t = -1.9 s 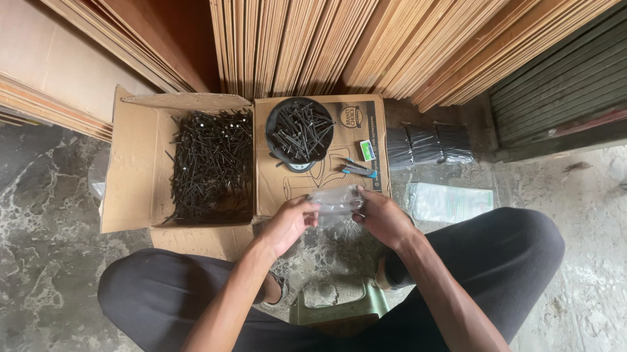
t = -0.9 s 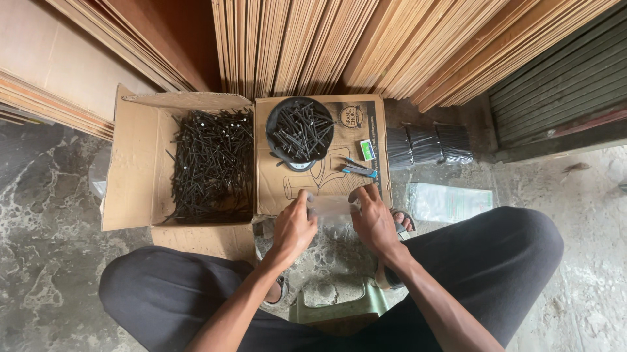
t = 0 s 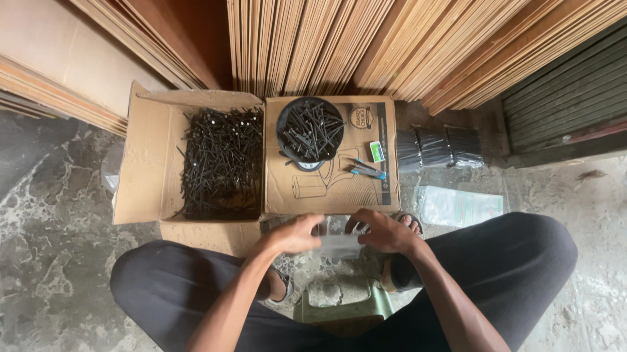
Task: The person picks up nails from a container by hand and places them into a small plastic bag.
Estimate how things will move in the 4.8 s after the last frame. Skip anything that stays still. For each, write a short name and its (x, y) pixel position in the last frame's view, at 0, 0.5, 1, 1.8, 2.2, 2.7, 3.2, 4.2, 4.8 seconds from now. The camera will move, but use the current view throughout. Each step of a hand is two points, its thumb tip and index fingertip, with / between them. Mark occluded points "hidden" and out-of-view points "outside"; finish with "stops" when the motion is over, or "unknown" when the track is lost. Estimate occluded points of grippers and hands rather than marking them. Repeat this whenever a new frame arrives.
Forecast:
small clear plastic bag: (339, 241) (341, 221) (338, 204) (337, 202) (334, 194) (344, 192) (341, 194) (334, 206) (337, 207)
left hand: (310, 248)/(326, 230) (321, 224)/(325, 218) (323, 197)/(325, 196) (334, 215)/(330, 211) (320, 212)/(320, 203) (320, 209)/(316, 204) (314, 214)/(315, 208) (313, 213)/(311, 208) (321, 219)/(314, 209)
right hand: (358, 240)/(349, 226) (354, 221)/(350, 211) (355, 200)/(354, 207) (346, 218)/(350, 210) (337, 219)/(348, 208) (363, 198)/(375, 193) (356, 211)/(366, 207) (354, 212)/(357, 218) (361, 209)/(358, 211)

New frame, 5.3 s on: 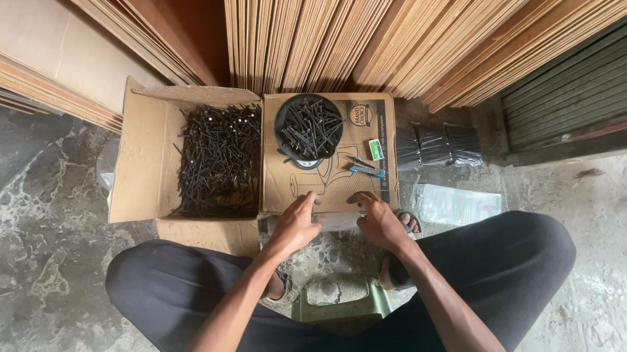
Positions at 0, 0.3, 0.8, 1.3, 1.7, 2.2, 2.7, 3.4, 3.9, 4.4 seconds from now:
small clear plastic bag: (336, 220) (338, 225) (343, 226) (335, 217) (334, 238) (332, 224) (334, 210) (297, 194) (282, 183) (293, 186)
left hand: (317, 225)/(318, 205) (321, 226)/(323, 221) (322, 226)/(333, 219) (319, 224)/(324, 220) (327, 240)/(317, 230) (320, 226)/(322, 217) (323, 209)/(327, 194) (280, 186)/(281, 183) (263, 179)/(261, 172) (273, 186)/(271, 175)
right hand: (362, 220)/(349, 201) (357, 223)/(350, 212) (355, 228)/(346, 205) (345, 228)/(346, 225) (337, 238)/(350, 234) (351, 231)/(351, 224) (350, 223)/(354, 222) (330, 196)/(329, 185) (294, 142)/(298, 141) (311, 114)/(313, 114)

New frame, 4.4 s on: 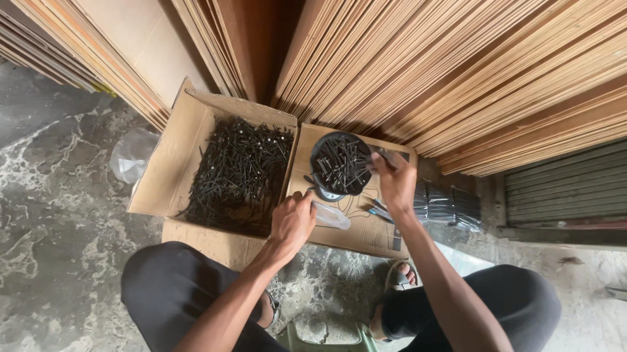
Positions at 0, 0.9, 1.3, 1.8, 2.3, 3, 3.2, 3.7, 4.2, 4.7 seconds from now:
small clear plastic bag: (331, 216) (353, 234) (351, 238) (363, 240) (372, 244) (372, 241) (365, 237) (357, 242) (361, 226) (358, 233)
small bunch of black nails: (383, 158) (367, 228) (369, 226) (371, 224) (373, 225) (378, 231) hidden hidden hidden (360, 234)
left hand: (312, 212)/(312, 201) (342, 231)/(341, 235) (344, 230)/(342, 235) (355, 240)/(352, 241) (363, 247)/(359, 248) (356, 230)/(354, 231) (355, 224)/(349, 226) (355, 238)/(355, 238) (348, 227)/(348, 222) (343, 232)/(348, 229)
right hand: (372, 157)/(372, 156) (364, 231)/(361, 224) (357, 241)/(353, 237) (371, 220)/(371, 214) (371, 223)/(370, 219) (379, 228)/(381, 223) (374, 233)/(373, 227) (367, 246)/(360, 246) (380, 232)/(365, 227) (374, 234)/(361, 229)

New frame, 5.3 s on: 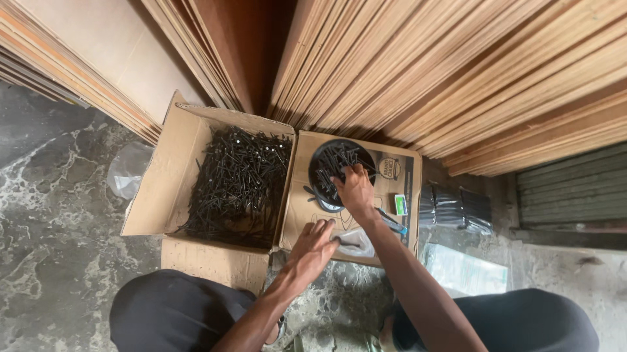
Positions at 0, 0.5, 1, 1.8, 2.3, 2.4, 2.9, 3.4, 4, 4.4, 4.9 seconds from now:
small bunch of black nails: hidden (350, 170) (371, 160) (344, 152) (360, 187) (369, 203) (375, 224) (364, 232) (353, 246) stops
left hand: (329, 247)/(333, 246) (330, 244)/(332, 249) (328, 250)/(329, 253) (330, 244)/(335, 233) (322, 243)/(324, 245) (322, 244)/(324, 245) (340, 257)/(338, 261) (338, 254)/(337, 257) (331, 249)/(333, 250) (337, 246)/(338, 250) (331, 246)/(338, 246)
right hand: (331, 181)/(343, 173) (342, 178)/(351, 175) (360, 159)/(362, 158) (339, 164)/(340, 167) (362, 180)/(357, 181) (370, 195)/(366, 201) (363, 238)/(364, 234) (355, 247)/(355, 238) (363, 254)/(360, 251) (367, 252)/(365, 254) (372, 254)/(369, 259)

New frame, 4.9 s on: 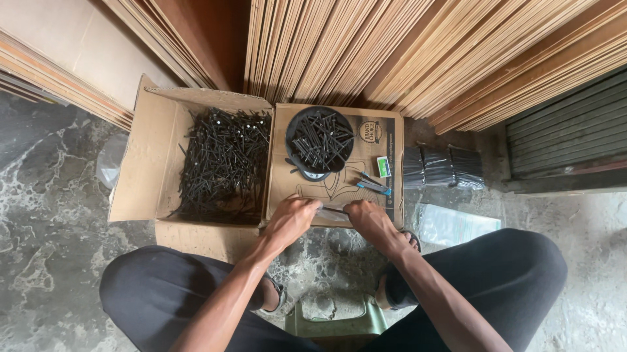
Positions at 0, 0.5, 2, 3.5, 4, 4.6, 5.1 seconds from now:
small clear plastic bag: (332, 214) (332, 216) (335, 211) (332, 209) (324, 207) (329, 206) (324, 202)
small bunch of black nails: (333, 210) (331, 210) hidden (328, 212) (322, 209) (325, 209) (319, 206)
small bunch of black nails: (334, 210) (332, 210) hidden (329, 211) (323, 208) (326, 209) (320, 206)
small bunch of black nails: hidden hidden hidden hidden hidden (344, 130) (314, 126)
left hand: (310, 212)/(317, 211) (311, 212)/(316, 213) (307, 213)/(317, 211) (306, 212)/(314, 216) (310, 215)/(309, 219) (311, 213)/(313, 206) (294, 201)/(305, 189)
right hand: (354, 216)/(352, 222) (347, 211)/(343, 217) (353, 210)/(335, 213) (334, 174)/(333, 169) (312, 155)/(317, 153) (333, 130)/(334, 124) (308, 134)/(311, 126)

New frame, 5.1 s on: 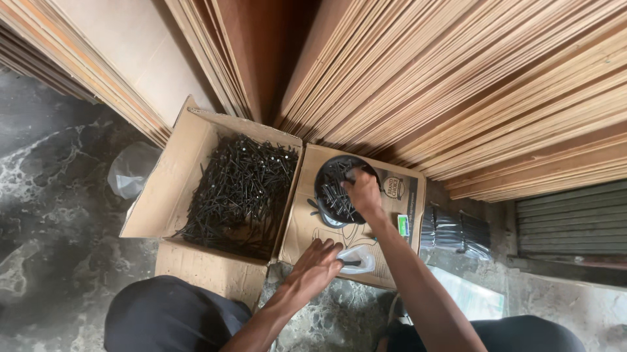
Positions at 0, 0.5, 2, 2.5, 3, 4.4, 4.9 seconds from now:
small clear plastic bag: (356, 259) (354, 258) (352, 259) (348, 261) (356, 263) (367, 240) (367, 240)
blue stapler: (393, 242) (393, 242) (393, 242) (393, 242) (393, 242) (460, 261) (457, 329)
small bunch of black nails: (351, 262) (350, 262) hidden hidden hidden (377, 250) (377, 250)
small bunch of black nails: (352, 262) (351, 262) hidden hidden hidden (378, 251) (378, 251)
small bunch of black nails: (350, 176) hidden (379, 231) (348, 254) hidden (378, 251) (378, 251)
left hand: (327, 253)/(337, 241) (339, 258)/(339, 244) (332, 261)/(328, 268) (332, 264)/(333, 267) (335, 258)/(340, 261) (428, 287)/(435, 288) (466, 311)/(466, 320)
right hand: (342, 183)/(346, 176) (342, 187)/(343, 189) (372, 245)/(369, 243) (360, 266)/(361, 264) (372, 264)/(359, 262) (474, 271)/(477, 275) (454, 332)/(455, 340)

